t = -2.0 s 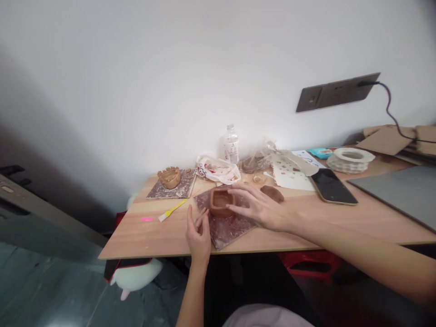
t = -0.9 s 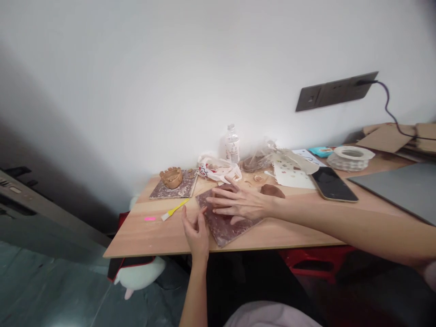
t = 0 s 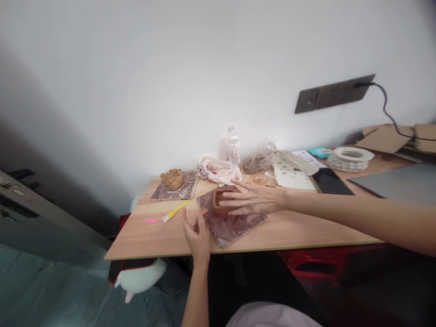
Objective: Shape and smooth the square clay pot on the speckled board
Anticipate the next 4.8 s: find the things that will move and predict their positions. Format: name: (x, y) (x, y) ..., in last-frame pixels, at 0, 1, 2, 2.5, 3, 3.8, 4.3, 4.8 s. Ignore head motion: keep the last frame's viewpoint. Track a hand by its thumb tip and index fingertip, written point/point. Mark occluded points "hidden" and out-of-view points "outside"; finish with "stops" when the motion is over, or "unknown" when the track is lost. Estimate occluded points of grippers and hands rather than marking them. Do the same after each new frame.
right hand: (243, 215)/(228, 215) (262, 182)/(257, 181) (239, 212)/(225, 216) (250, 212)/(233, 218) (235, 213)/(218, 217) (269, 178)/(262, 178) (262, 182)/(257, 182) (253, 191)/(236, 189)

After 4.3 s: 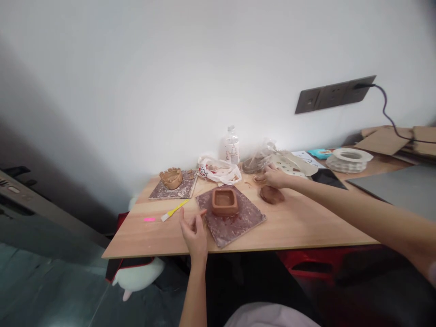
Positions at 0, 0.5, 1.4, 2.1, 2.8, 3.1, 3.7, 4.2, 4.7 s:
left hand: (197, 213)/(182, 208) (196, 213)/(182, 208) (197, 213)/(182, 208) (216, 228)/(216, 217) (219, 232)/(216, 216) (221, 231)/(217, 214) (223, 232)/(215, 211) stops
right hand: (261, 182)/(257, 182) (252, 191)/(235, 189) (245, 214)/(230, 218) (255, 218)/(254, 197) (256, 213)/(258, 192) (257, 213)/(259, 192) stops

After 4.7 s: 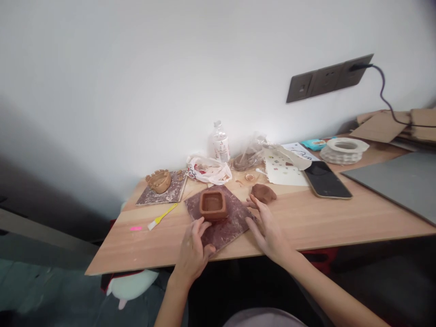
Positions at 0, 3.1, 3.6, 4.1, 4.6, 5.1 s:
right hand: (248, 219)/(250, 196) (227, 246)/(211, 227) (212, 249)/(196, 228) (236, 243)/(216, 225) (236, 207)/(229, 191) (219, 181)/(218, 169)

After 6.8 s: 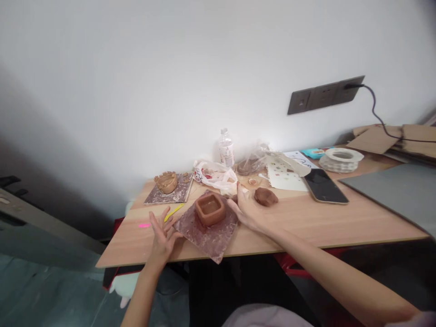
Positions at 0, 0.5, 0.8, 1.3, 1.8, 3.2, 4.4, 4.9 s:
white plastic bag with red print: (215, 176) (215, 176) (215, 178) (205, 169) (212, 172) stops
right hand: (228, 200)/(236, 181) (239, 208)/(241, 185) (234, 194)/(233, 172) (212, 175)/(217, 158) (257, 184)/(253, 185) (230, 202)/(217, 206) (222, 217)/(222, 211) (226, 216)/(220, 203)

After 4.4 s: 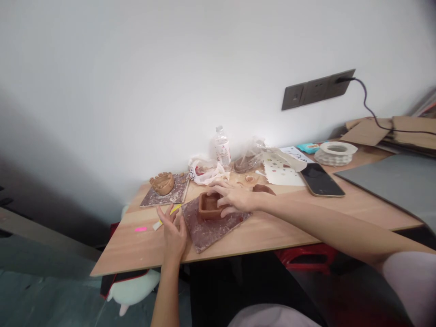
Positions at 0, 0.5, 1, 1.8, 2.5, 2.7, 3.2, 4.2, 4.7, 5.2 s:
left hand: (182, 215)/(158, 204) (182, 215)/(157, 204) (182, 215)/(156, 204) (182, 215)/(156, 204) (183, 215)/(157, 204) (183, 215)/(157, 205) (183, 215)/(157, 204) (185, 219)/(159, 208) (204, 219)/(175, 207) (207, 218)/(178, 205)
right hand: (220, 217)/(220, 210) (225, 215)/(218, 203) (222, 213)/(221, 208) (227, 222)/(223, 201) (251, 179)/(248, 177) (259, 177)/(253, 177) (254, 181)/(250, 181) (233, 217)/(225, 200) (225, 217)/(217, 204) (225, 213)/(220, 205)

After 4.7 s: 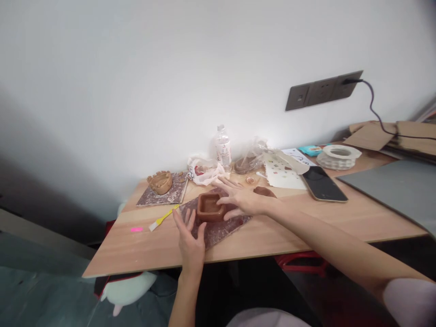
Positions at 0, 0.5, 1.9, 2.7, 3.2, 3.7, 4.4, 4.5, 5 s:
left hand: (202, 221)/(173, 208) (206, 220)/(176, 207) (199, 201)/(179, 192) (205, 226)/(178, 211) (210, 228)/(182, 211) (198, 231)/(172, 214) (189, 227)/(164, 215) (189, 227)/(164, 215) (186, 228)/(166, 214)
right hand: (224, 220)/(216, 206) (224, 216)/(219, 207) (228, 213)/(218, 196) (229, 228)/(220, 211) (222, 225)/(220, 214) (230, 228)/(216, 216) (252, 178)/(253, 184) (250, 179)/(252, 184) (244, 184)/(240, 182)

